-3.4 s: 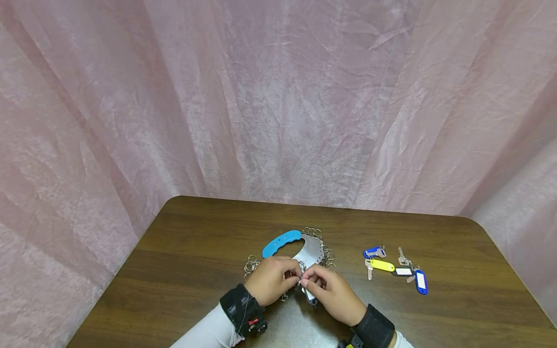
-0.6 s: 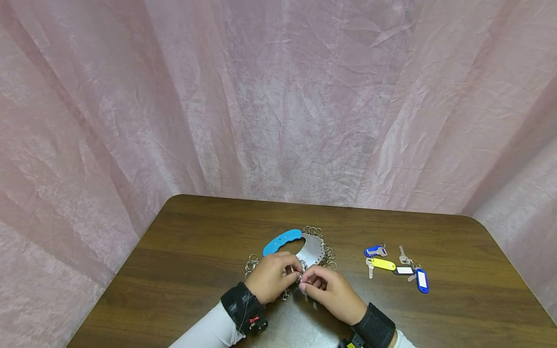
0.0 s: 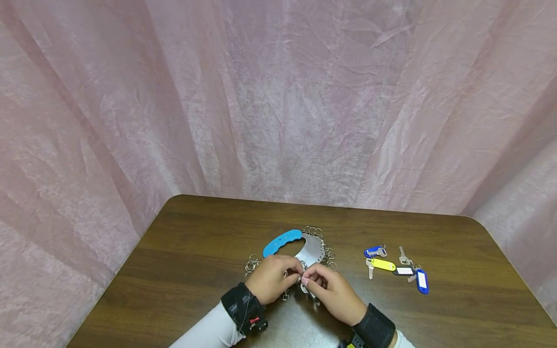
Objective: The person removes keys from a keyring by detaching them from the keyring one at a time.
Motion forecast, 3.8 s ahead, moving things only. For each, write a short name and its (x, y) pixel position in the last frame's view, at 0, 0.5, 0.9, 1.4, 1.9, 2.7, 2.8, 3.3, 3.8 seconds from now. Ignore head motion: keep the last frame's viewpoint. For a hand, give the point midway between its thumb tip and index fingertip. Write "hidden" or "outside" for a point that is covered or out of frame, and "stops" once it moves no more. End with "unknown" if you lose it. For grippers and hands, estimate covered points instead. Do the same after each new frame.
key with black tag: (311, 293) (311, 292) (312, 294) (319, 285) (335, 269) (375, 244) (380, 243) (393, 244) (397, 249)
left hand: (299, 274) (299, 275) (299, 275) (299, 277) (298, 283) (297, 289) stops
right hand: (299, 280) (301, 279) (301, 278) (309, 270) (327, 254) (371, 231) (375, 230) (388, 231) (394, 237)

